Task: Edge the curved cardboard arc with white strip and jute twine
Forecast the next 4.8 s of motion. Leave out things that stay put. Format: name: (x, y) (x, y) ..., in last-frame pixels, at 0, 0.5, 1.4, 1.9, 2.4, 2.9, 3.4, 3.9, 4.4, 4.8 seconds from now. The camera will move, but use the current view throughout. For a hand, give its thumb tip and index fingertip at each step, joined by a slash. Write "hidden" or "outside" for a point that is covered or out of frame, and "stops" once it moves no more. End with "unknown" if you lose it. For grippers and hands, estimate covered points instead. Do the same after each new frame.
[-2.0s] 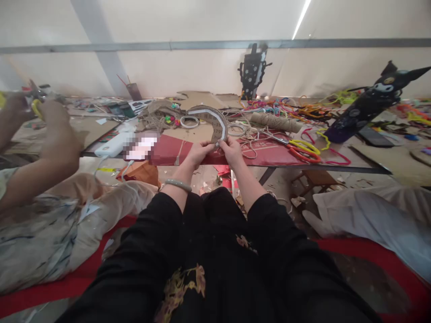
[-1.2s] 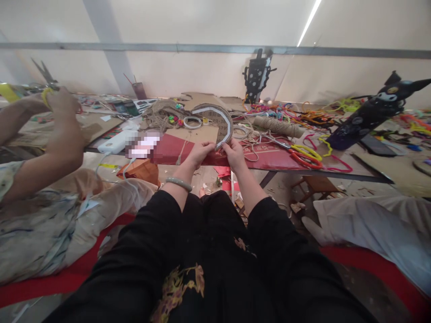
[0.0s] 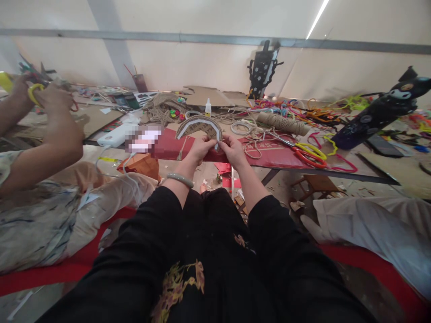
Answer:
curved cardboard arc with white strip: (203, 124) (204, 124) (204, 123) (219, 110) (218, 111) (229, 108) (239, 117) (239, 129) (234, 158) (230, 164)
left hand: (219, 142)/(220, 140) (219, 142)/(220, 139) (219, 143)/(220, 139) (219, 143)/(218, 143) (220, 143)/(218, 144) (220, 143)/(217, 143) (213, 136)/(209, 137) (209, 136)/(209, 135) (214, 141)/(212, 140) (214, 142)/(212, 141)
right hand: (216, 142)/(218, 137) (218, 141)/(218, 137) (218, 142)/(218, 137) (225, 136)/(228, 136) (223, 136)/(226, 137) (224, 137)/(228, 137) (219, 140)/(221, 141) (213, 147)/(214, 140) (221, 137)/(218, 146) (214, 145)/(217, 148)

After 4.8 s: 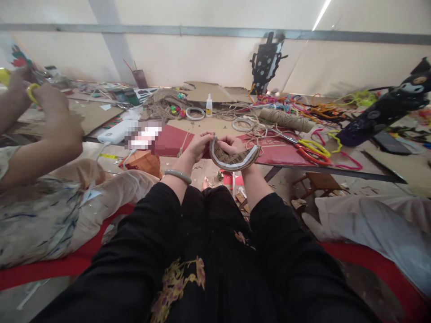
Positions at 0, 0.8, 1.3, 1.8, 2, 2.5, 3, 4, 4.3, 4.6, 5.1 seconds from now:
curved cardboard arc with white strip: (231, 161) (226, 162) (216, 167) (215, 166) (223, 165) (223, 143) (230, 120) (234, 124) (234, 125) (239, 125) (237, 128)
left hand: (215, 138)/(213, 138) (219, 135)/(215, 136) (220, 136)/(217, 136) (221, 135)/(215, 139) (222, 136)/(217, 138) (221, 122)/(216, 125) (228, 98)/(225, 104) (230, 104)/(228, 107) (230, 106)/(228, 107) (230, 105)/(227, 106) (232, 106)/(230, 109)
right hand: (215, 142)/(218, 145) (219, 137)/(222, 143) (218, 138)/(219, 135) (217, 138)/(220, 136) (220, 135)/(223, 135) (220, 123)/(222, 120) (226, 104)/(227, 103) (229, 108)/(229, 107) (229, 108)/(229, 107) (230, 104)/(229, 106) (232, 107)/(232, 110)

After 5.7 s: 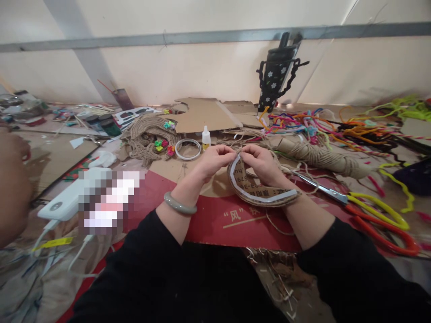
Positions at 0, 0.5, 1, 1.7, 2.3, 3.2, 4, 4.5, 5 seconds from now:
curved cardboard arc with white strip: (249, 188) (251, 191) (259, 165) (256, 130) (239, 129) (237, 136) (235, 138) (233, 141) (240, 156)
left hand: (239, 155)/(235, 157) (240, 157)/(237, 159) (229, 139)/(225, 144) (221, 139)/(217, 140) (232, 150)/(232, 153) (235, 153)/(232, 155) (233, 153)/(231, 154) (231, 147)/(223, 144) (232, 145)/(227, 146)
right hand: (239, 155)/(240, 158) (242, 155)/(241, 160) (240, 150)/(242, 152) (240, 148)/(242, 151) (235, 157)/(237, 161) (235, 160)/(235, 164) (234, 161)/(235, 165) (235, 162)/(233, 164) (241, 152)/(241, 155)

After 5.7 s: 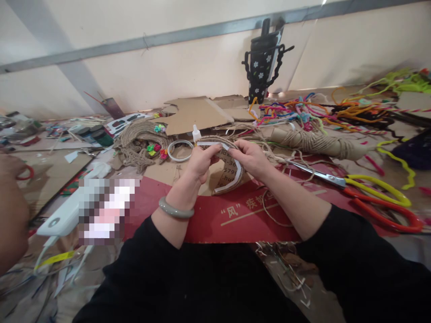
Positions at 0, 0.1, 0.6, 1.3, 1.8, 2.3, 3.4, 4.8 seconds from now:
curved cardboard arc with white strip: (232, 160) (232, 160) (234, 160) (240, 164) (242, 163) (241, 164) (240, 165) (230, 149)
left hand: (223, 145)/(220, 145) (223, 146)/(221, 145) (222, 144)/(220, 144) (217, 140)/(216, 144) (217, 137)/(218, 141) (218, 136)/(218, 142) (228, 144)/(226, 145) (228, 147)/(224, 145)
right hand: (227, 150)/(230, 155) (228, 150)/(231, 155) (230, 147)/(231, 149) (232, 146)/(233, 150) (233, 145)/(235, 146) (231, 145)/(235, 147) (231, 146)/(233, 146) (226, 149)/(229, 151)

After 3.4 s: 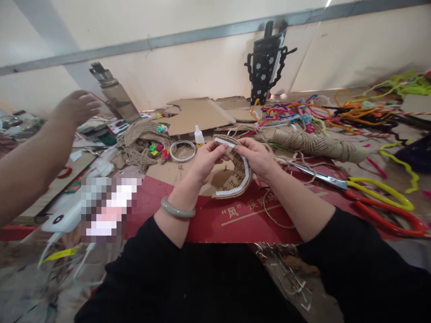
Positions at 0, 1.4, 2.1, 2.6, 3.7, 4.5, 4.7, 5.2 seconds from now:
curved cardboard arc with white strip: (241, 166) (232, 150) (228, 141) (228, 147) (223, 142) (219, 139) (225, 140) (231, 148)
left hand: (230, 145)/(228, 146) (230, 148)/(226, 146) (209, 135)/(208, 138) (209, 137)/(206, 142) (216, 135)/(213, 142) (216, 134)/(215, 140) (224, 138)/(222, 143) (230, 143)/(221, 150)
right hand: (232, 147)/(235, 147) (228, 150)/(231, 152) (241, 138)/(245, 140) (236, 144)/(241, 151) (232, 145)/(234, 156) (228, 153)/(229, 153) (236, 141)/(230, 146) (234, 149)/(227, 147)

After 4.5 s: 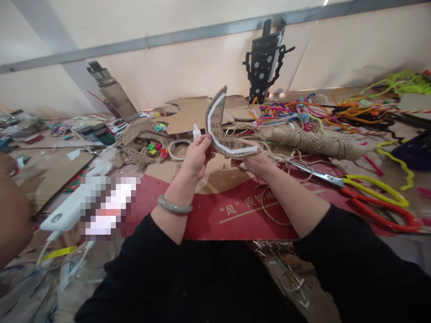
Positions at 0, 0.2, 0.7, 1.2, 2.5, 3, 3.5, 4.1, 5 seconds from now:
curved cardboard arc with white strip: (217, 137) (223, 138) (229, 146) stops
left hand: (214, 133)/(213, 138) (222, 136)/(220, 142) (228, 141)/(219, 148) (226, 139)/(219, 146) (225, 149)/(226, 149) (225, 148)/(226, 150) (222, 149)/(225, 152) (224, 147)/(223, 147) (230, 147)/(223, 146)
right hand: (226, 151)/(227, 151) (233, 139)/(228, 145) (232, 147)/(225, 146) (229, 152)/(223, 147) (229, 155)/(224, 146) stops

